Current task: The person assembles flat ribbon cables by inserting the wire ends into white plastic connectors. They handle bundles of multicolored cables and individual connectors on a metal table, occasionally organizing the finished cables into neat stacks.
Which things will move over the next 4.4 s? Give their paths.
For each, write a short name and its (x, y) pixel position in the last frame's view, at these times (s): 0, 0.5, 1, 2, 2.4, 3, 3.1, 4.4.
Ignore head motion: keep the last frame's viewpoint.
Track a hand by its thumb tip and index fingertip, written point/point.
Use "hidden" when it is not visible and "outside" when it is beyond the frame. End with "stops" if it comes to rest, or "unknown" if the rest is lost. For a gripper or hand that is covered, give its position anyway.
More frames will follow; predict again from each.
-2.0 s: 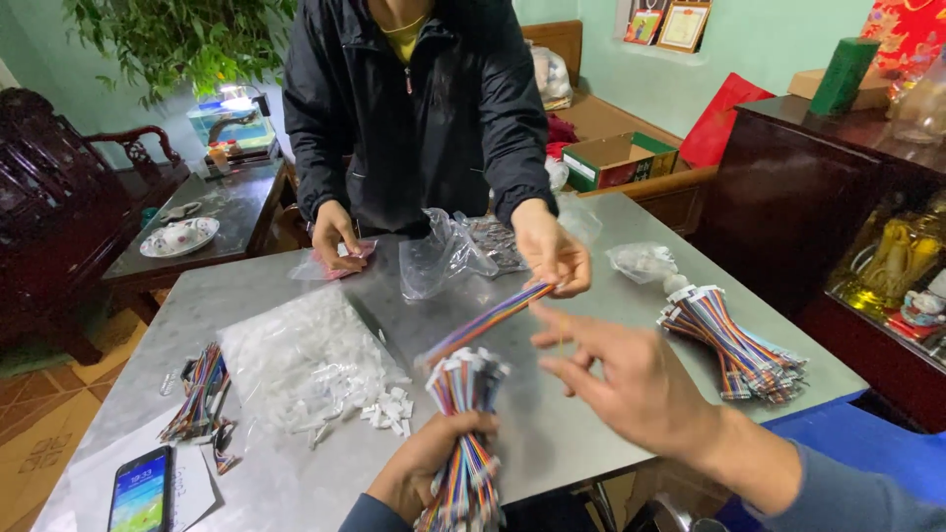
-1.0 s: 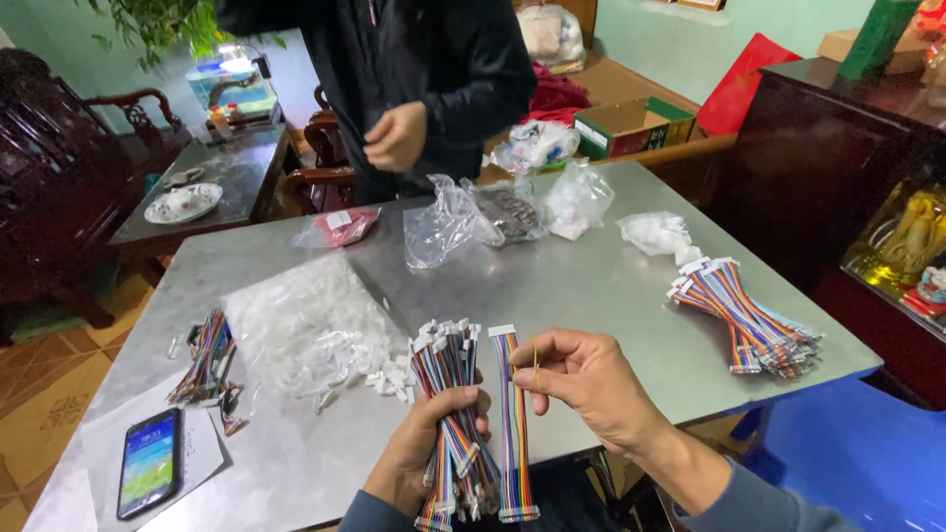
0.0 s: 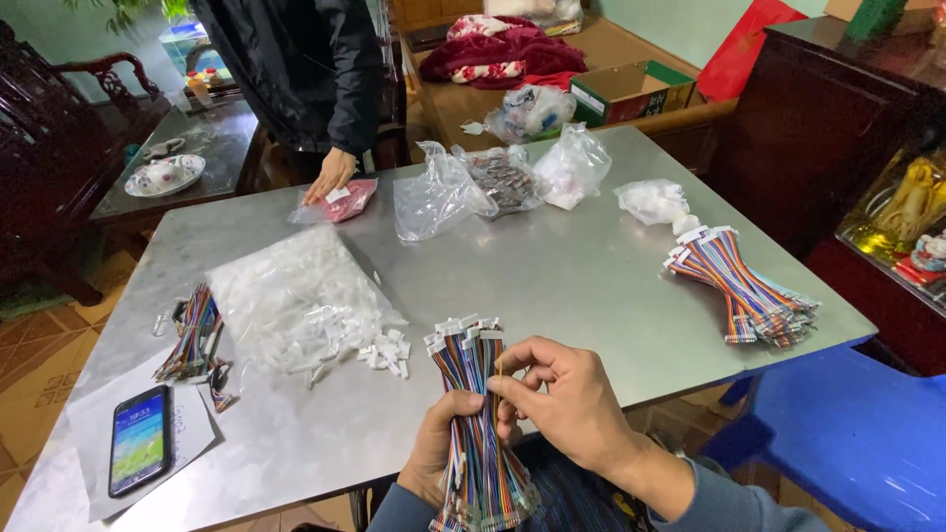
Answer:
cable bundle with white connectors: (476, 421) (481, 428) (480, 438) (521, 469) (454, 422) (528, 395) (533, 394) (657, 289)
thin rubber band: (498, 378) (498, 381) hidden hidden (535, 465) hidden hidden hidden
left hand: (486, 399)/(505, 401) (494, 413)/(499, 421) (516, 426)/(515, 418) (503, 498)/(495, 469) (491, 416)/(476, 402) (526, 371)/(533, 386) (533, 375)/(534, 383) (484, 379)/(479, 365)
right hand: (486, 384)/(496, 378) (485, 395)/(500, 385) (523, 398)/(466, 385) (598, 494)/(527, 426) (571, 512)/(502, 427) (513, 450)/(503, 377) (522, 447)/(514, 378) (490, 155)/(477, 120)

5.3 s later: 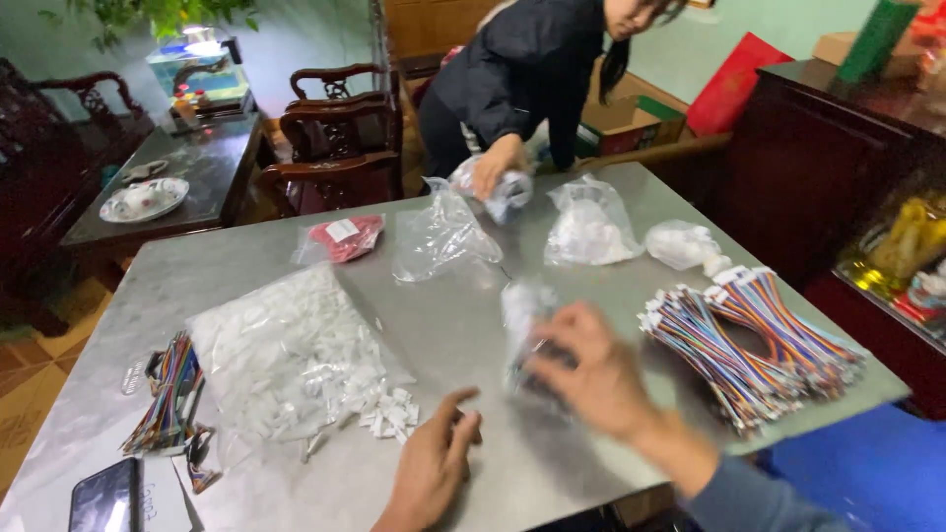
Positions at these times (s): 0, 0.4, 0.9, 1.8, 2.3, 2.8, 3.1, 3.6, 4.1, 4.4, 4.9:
clear plastic bag of cables: (535, 347) (547, 440) (554, 432) (538, 438) (560, 454) (576, 480) (572, 489) (574, 434) (561, 402) (561, 400) (543, 402)
crumpled paper wrapper: hidden hidden hidden hidden hidden hidden hidden hidden (611, 443) (605, 444) (582, 448)
left hand: (471, 416)/(479, 395) (495, 421)/(483, 394) (572, 462)/(491, 379) (571, 488)/(552, 375) (586, 516)/(559, 377) outside/(609, 392) (599, 498)/(624, 427) (568, 500)/(529, 367) (536, 439)/(484, 401) (550, 407)/(477, 347) (537, 387)/(505, 325)
right hand: (531, 361)/(533, 335) (553, 376)/(542, 347) (539, 375)/(511, 367) (622, 377)/(593, 378) (650, 362)/(620, 363) (660, 337)/(635, 343) (645, 335)/(624, 334) (598, 407)/(599, 387) (644, 407)/(642, 395) (624, 464)/(619, 413) (581, 481)/(588, 419)

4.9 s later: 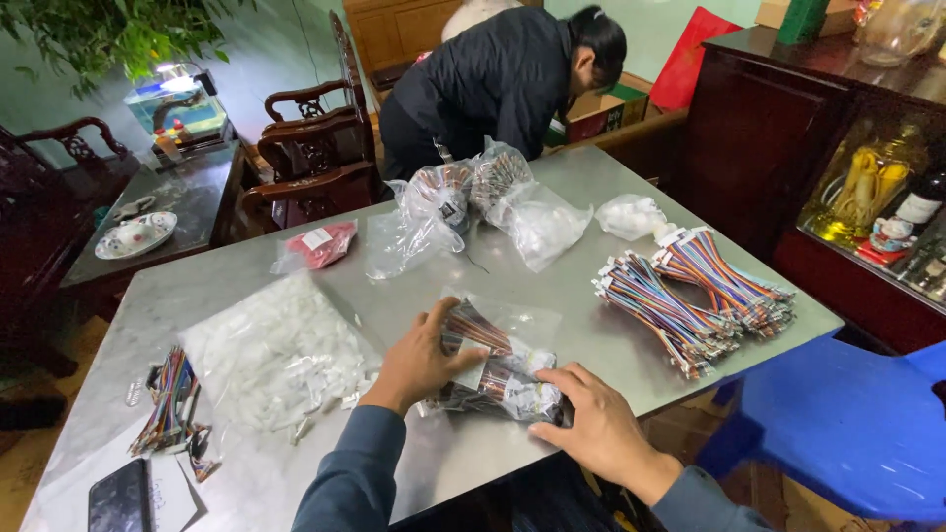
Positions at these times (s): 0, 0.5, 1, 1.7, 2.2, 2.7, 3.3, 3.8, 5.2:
clear plastic bag of cables: (491, 362) (487, 362) (498, 360) (484, 372) (471, 381) (476, 364) (460, 345) (454, 357) (379, 236)
cable bundle with bare metal ends: hidden (502, 387) (523, 380) (519, 388) (538, 356) (575, 330) (572, 321) (569, 354) (560, 351)
crumpled paper wrapper: (532, 400) (543, 384) (564, 371) (556, 370) (586, 346) (624, 330) (619, 338) (613, 341) (606, 337)
left hand: (486, 351)/(458, 302) (456, 341)/(438, 314) (502, 344)/(515, 318) (540, 368)/(522, 375) (485, 381)/(460, 394) (488, 428)/(460, 414) (495, 356)/(494, 344) (457, 322)/(470, 311) (388, 270)/(411, 264)
right hand: (534, 429)/(537, 375) (545, 396)/(539, 372) (566, 379)/(560, 355) (546, 392)/(541, 354) (595, 340)/(591, 321) (643, 318)/(629, 321) (631, 322)/(613, 332) (629, 325)/(610, 323) (620, 329)/(609, 323)

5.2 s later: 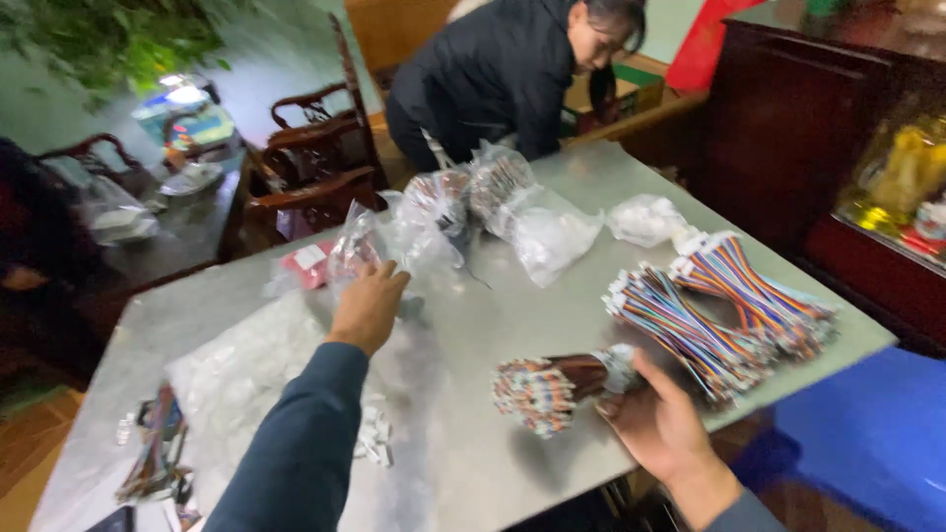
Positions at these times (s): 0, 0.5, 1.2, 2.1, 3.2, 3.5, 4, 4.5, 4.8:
clear plastic bag of cables: (370, 254) (373, 274) stops
cable bundle with bare metal ends: (565, 384) (535, 470) outside (482, 528) outside outside outside outside outside
crumpled paper wrapper: (616, 368) (571, 414) (456, 477) (465, 460) (455, 478) (444, 474) (473, 526) outside (406, 485)
yellow rubber band: hidden hidden hidden hidden hidden (487, 453) (515, 438) (515, 398) (494, 390)
left hand: (375, 296)/(400, 287) (577, 475)/(524, 402) outside/(426, 453) (513, 527)/(435, 424) (471, 509)/(460, 473) (458, 501)/(439, 476) outside outside outside/(447, 481)
right hand: (632, 359)/(619, 352) (579, 401)/(563, 386) (484, 464)/(455, 415) (489, 439)/(433, 404) (462, 462)/(450, 447) (477, 485)/(469, 472) (490, 436)/(481, 435) (504, 398)/(496, 393) (486, 401)/(482, 407)

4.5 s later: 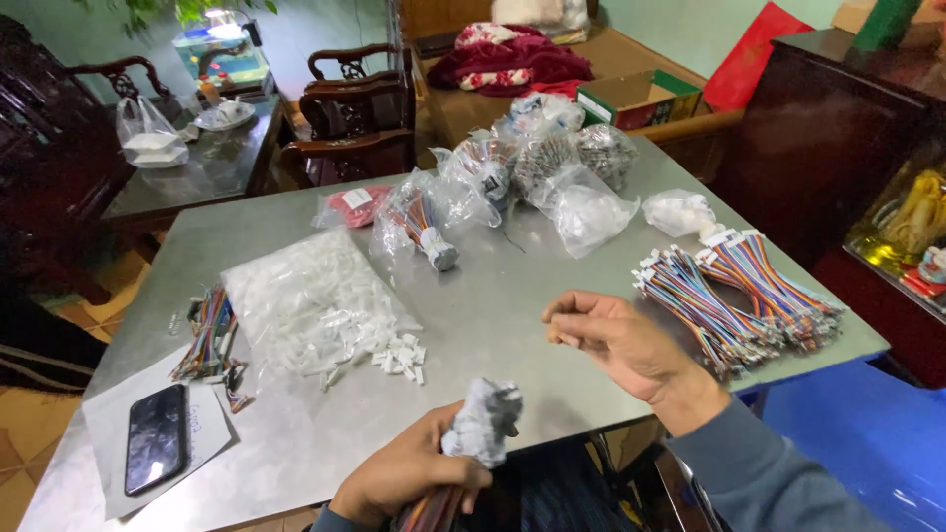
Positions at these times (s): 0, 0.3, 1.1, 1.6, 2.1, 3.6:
cable bundle with bare metal ends: (451, 473) (433, 443) (445, 410) (454, 401) (455, 402) (469, 328)
crumpled paper wrapper: (482, 420) (458, 385) (464, 353) (456, 347) (463, 347) (565, 339)
yellow rubber band: (554, 334) (531, 329) (499, 229) (496, 238) (493, 246) (493, 246)
left hand: (493, 479)/(495, 448) (452, 418)/(490, 390) (462, 375)/(477, 380) (468, 381)/(470, 362) (469, 401)/(468, 346) (493, 320)/(432, 272)
right hand: (556, 323)/(547, 319) (532, 329)/(527, 334) (511, 220)/(496, 222) (448, 275)/(459, 281) (466, 313)/(486, 330) (591, 362)/(580, 350)

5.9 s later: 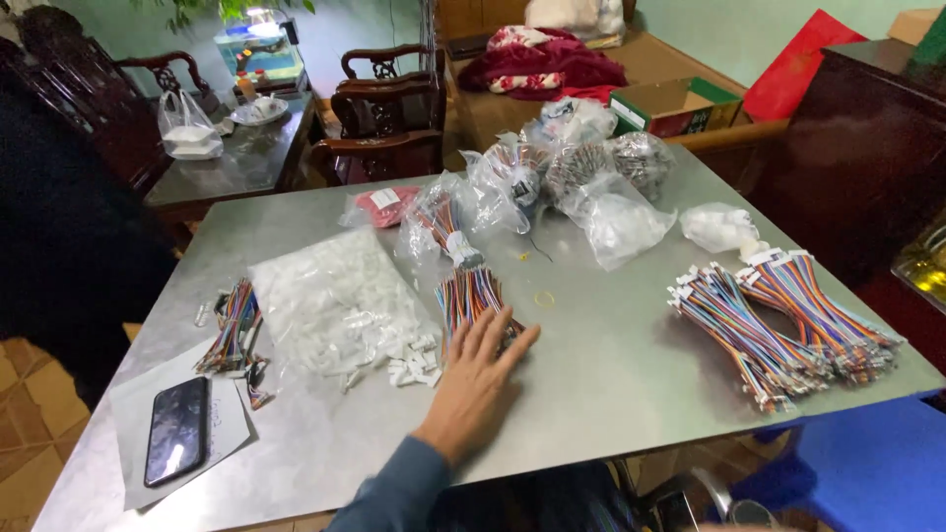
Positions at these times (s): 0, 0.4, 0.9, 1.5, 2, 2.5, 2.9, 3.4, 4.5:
clear plastic bag of cables: (440, 225) (440, 225) (428, 218) (436, 181) (445, 197) stops
cable bundle with bare metal ends: (476, 307) (478, 314) (451, 305) (456, 305) (483, 289) stops
left hand: (518, 385)/(533, 334) (518, 426)/(494, 354) (511, 408)/(491, 350) (513, 410)/(494, 352) (517, 415)/(502, 371) (530, 389)/(503, 336) (522, 326)/(523, 265) (485, 315)/(487, 307) (448, 329)/(433, 321)

